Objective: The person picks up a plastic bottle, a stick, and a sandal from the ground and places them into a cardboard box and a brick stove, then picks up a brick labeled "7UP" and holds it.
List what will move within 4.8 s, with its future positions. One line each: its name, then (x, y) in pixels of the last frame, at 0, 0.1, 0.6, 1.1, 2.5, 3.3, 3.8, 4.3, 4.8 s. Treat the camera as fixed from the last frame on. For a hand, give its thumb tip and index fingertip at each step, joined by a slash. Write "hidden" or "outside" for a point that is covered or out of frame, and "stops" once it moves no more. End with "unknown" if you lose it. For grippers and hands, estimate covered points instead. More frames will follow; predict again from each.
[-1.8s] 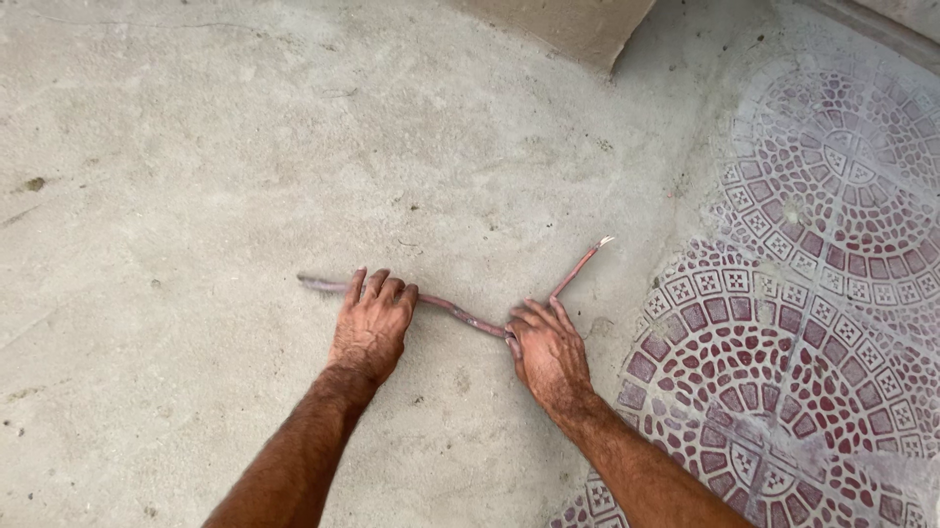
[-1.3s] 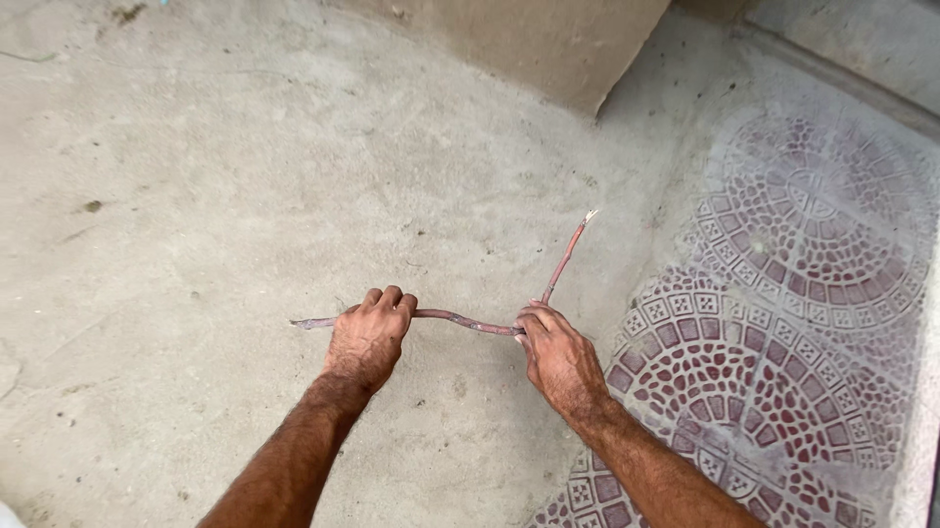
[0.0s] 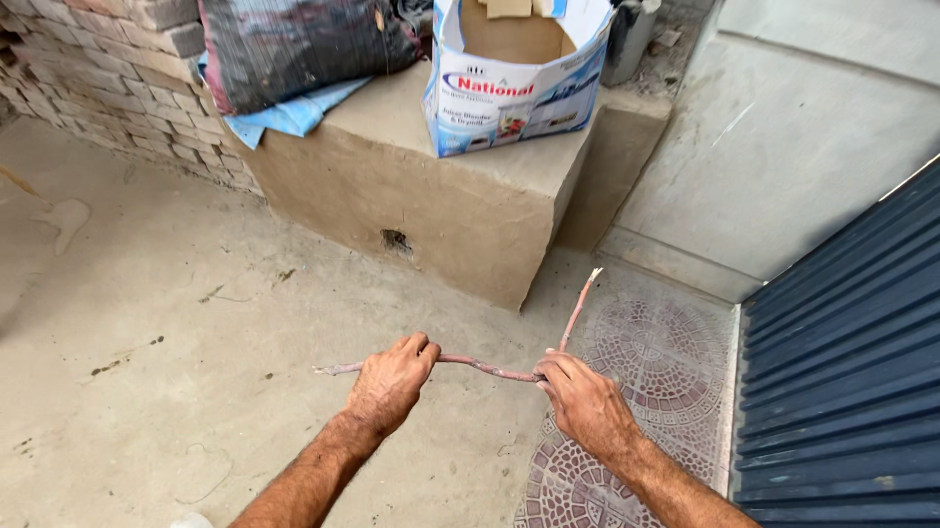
bent reddish stick: (504, 373) (510, 370) (559, 352) (622, 372) (676, 201) (676, 118) (713, 62) (713, 42) (692, 30)
left hand: (410, 373)/(428, 357) (412, 370)/(429, 353) (425, 346)/(441, 332) (465, 366)/(483, 351) (542, 214)/(539, 203) (567, 139)/(563, 128) (626, 98)/(623, 87) (646, 71)/(642, 57) (611, 25)/(609, 14)
right hand: (544, 390)/(544, 372) (551, 387)/(550, 367) (607, 375)/(610, 352) (705, 370)/(709, 343) (731, 180)/(739, 152) (724, 94)/(718, 94) (748, 44)/(756, 24) (748, 8)/outside (714, 2)/outside

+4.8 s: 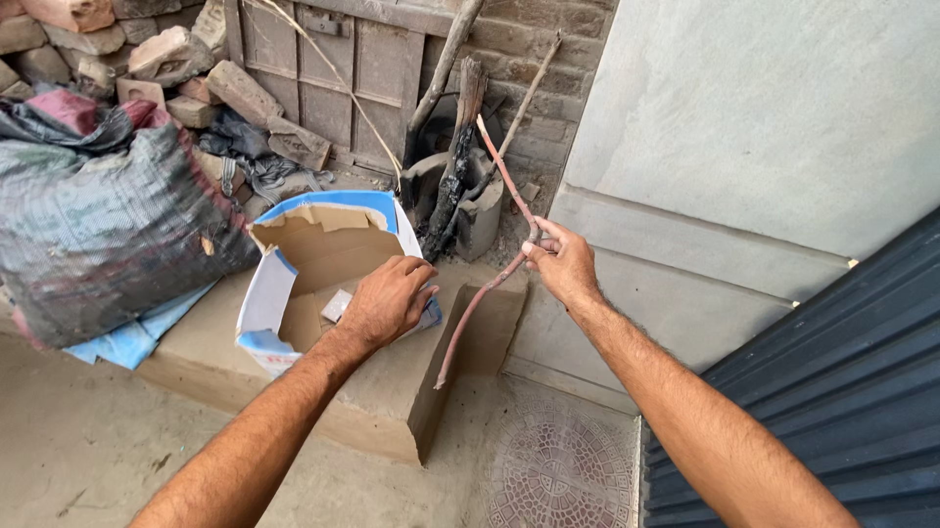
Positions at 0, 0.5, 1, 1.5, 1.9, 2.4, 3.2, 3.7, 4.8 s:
bent reddish stick: (515, 263) (454, 252) (445, 225) (425, 177) (409, 153) (402, 139) (409, 140) (423, 130) (416, 87)
left hand: (433, 292)/(431, 275) (379, 278)/(378, 261) (378, 253)/(377, 235) (374, 216)/(373, 197) (374, 199)/(371, 181) (373, 185)/(370, 167) (380, 182)/(376, 166) (385, 177)/(380, 163) (317, 183)/(300, 149)
right hand: (527, 249)/(537, 217) (480, 240)/(492, 209) (472, 218)/(482, 189) (450, 182)/(458, 156) (429, 171)/(432, 153) (414, 170)/(418, 161) (417, 171)/(420, 165) (424, 171)/(437, 155) (326, 185)/(329, 154)

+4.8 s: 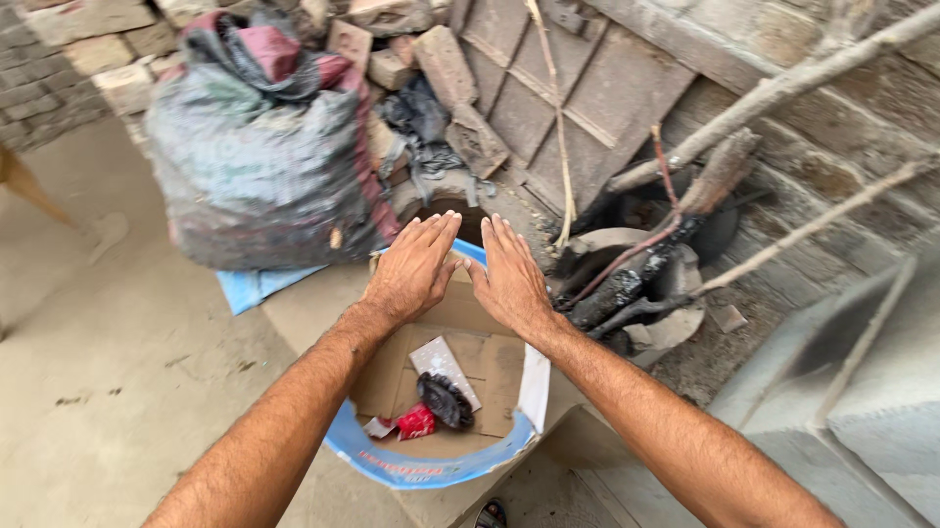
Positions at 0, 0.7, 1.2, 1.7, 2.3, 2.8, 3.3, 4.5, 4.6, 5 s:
left hand: (456, 264)/(455, 215) (241, 352)/(204, 305) outside outside outside outside outside outside outside outside
right hand: (468, 263)/(490, 220) (277, 341)/(276, 280) (75, 504)/(51, 433) outside outside outside outside outside outside outside

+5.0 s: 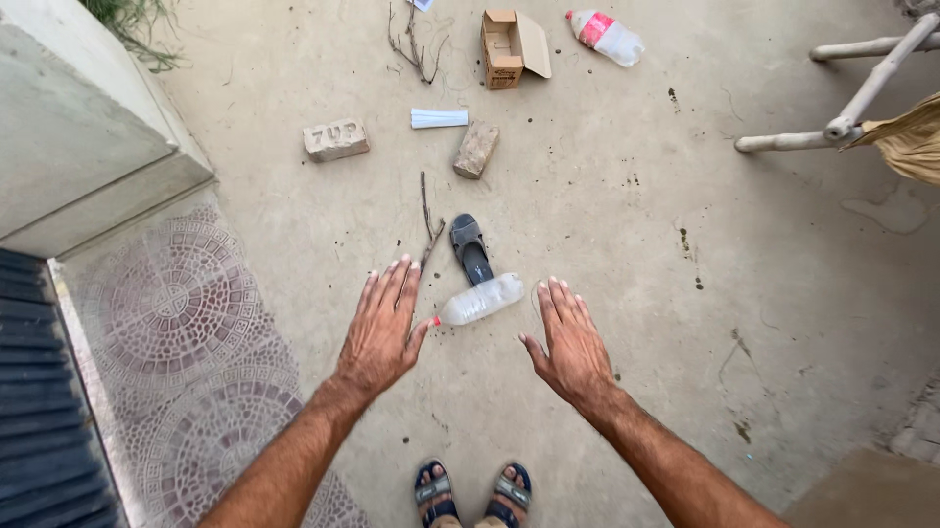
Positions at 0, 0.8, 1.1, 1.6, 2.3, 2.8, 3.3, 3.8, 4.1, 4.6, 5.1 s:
clear unlabeled plastic bottle with red cap: (480, 301) (480, 301) (480, 301) (482, 306) (485, 296) (495, 273) (526, 265) (584, 284) (625, 303) (688, 340) (762, 362)
left hand: (426, 322)/(412, 265) (456, 324)/(449, 286) (462, 330)/(455, 291) (469, 338)/(460, 297) (458, 325)/(457, 283) (453, 303)/(461, 248) (463, 306)/(474, 231) (501, 327)/(526, 231) (516, 341)/(553, 237) (563, 376)/(617, 261) (605, 409)/(676, 267)
right hand: (524, 337)/(544, 286) (505, 328)/(518, 288) (503, 322)/(506, 285) (507, 318)/(500, 287) (516, 313)/(514, 270) (538, 300)/(539, 247) (585, 296)/(588, 231) (669, 332)/(688, 248) (713, 365)/(749, 273) (779, 407)/(829, 310) (859, 449)/outside

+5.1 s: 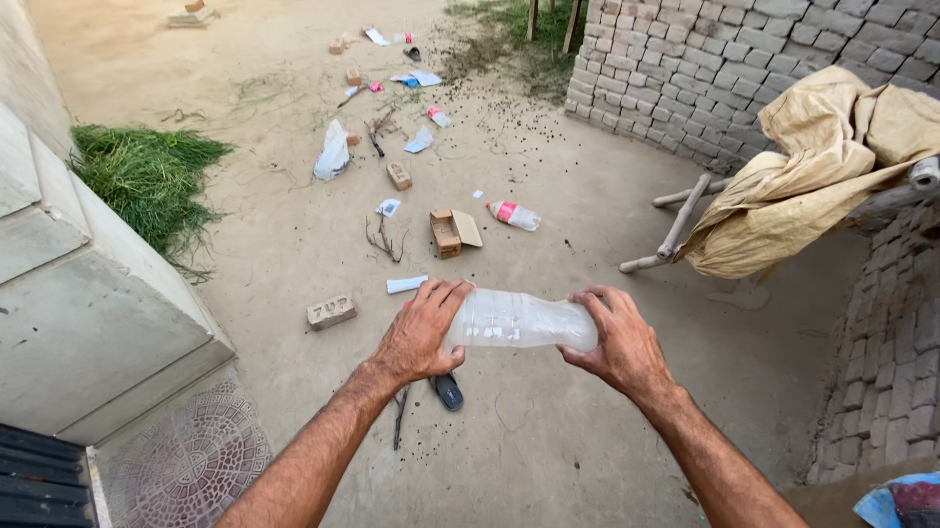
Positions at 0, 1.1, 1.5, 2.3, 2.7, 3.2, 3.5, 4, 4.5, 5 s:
clear unlabeled plastic bottle with red cap: (510, 318) (453, 344) (425, 383) outside outside outside outside outside outside outside
left hand: (457, 350)/(466, 286) (404, 364)/(424, 298) (388, 383)/(418, 324) (443, 505)/(502, 474) outside outside outside outside outside outside
right hand: (566, 354)/(574, 297) (512, 393)/(540, 326) (484, 440)/(527, 385) outside outside outside outside outside outside outside

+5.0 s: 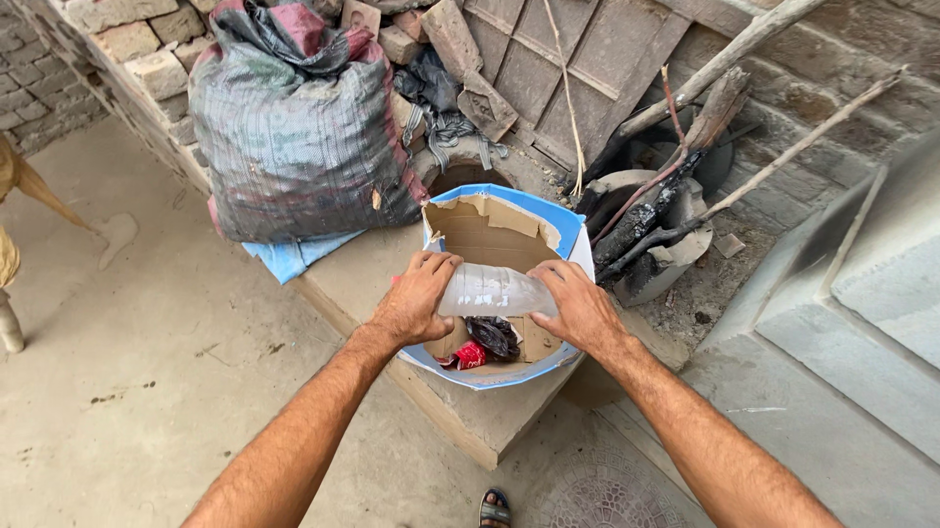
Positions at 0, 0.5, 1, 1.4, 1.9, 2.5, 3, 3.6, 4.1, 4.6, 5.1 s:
clear unlabeled plastic bottle with red cap: (489, 290) (500, 279) (504, 286) (512, 297) (527, 291) (527, 291) (527, 291) hidden hidden hidden hidden
left hand: (447, 322)/(457, 260) (448, 307)/(458, 266) (457, 316)/(464, 288) (469, 313)/(475, 285) (466, 308)/(469, 277) (363, 361)/(356, 324) (207, 510)/(180, 465) outside outside outside outside
right hand: (534, 318)/(533, 275) (536, 308)/(531, 272) (539, 311)/(533, 278) (542, 307)/(537, 270) (537, 288)/(531, 262) (420, 300)/(410, 278) (257, 410)/(237, 386) outside outside outside outside

